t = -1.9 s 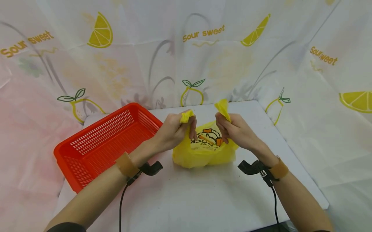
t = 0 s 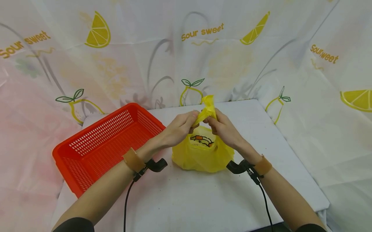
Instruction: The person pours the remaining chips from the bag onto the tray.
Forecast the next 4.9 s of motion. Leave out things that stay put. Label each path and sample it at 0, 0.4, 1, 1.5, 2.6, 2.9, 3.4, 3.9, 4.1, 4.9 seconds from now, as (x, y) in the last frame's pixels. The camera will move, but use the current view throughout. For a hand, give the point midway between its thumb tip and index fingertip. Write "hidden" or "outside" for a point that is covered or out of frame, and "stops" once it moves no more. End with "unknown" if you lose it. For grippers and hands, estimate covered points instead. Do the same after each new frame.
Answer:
left hand: (195, 120) (194, 111) (196, 106) (200, 111) (193, 121) (190, 122) (194, 127) stops
right hand: (202, 116) (208, 115) (200, 116) (195, 115) (201, 118) (203, 119) (205, 117) (207, 115) (207, 112) (203, 124)

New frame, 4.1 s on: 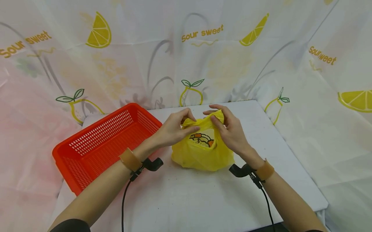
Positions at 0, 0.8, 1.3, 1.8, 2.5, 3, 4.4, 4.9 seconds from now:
right hand: (207, 112) (203, 124) (206, 121) (204, 121) (199, 128) (196, 130) (200, 130) (203, 131)

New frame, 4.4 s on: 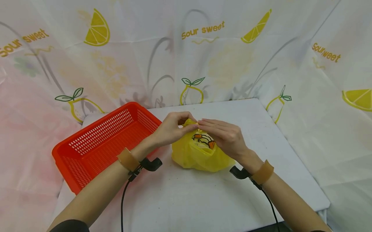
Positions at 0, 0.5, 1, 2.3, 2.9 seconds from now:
yellow plastic bag: (202, 148) (203, 146) (203, 146) (203, 143) (202, 138)
left hand: (195, 127) (191, 122) (186, 122) (170, 123) (164, 124)
right hand: (200, 130) (204, 131) (210, 134) (232, 130) (239, 132)

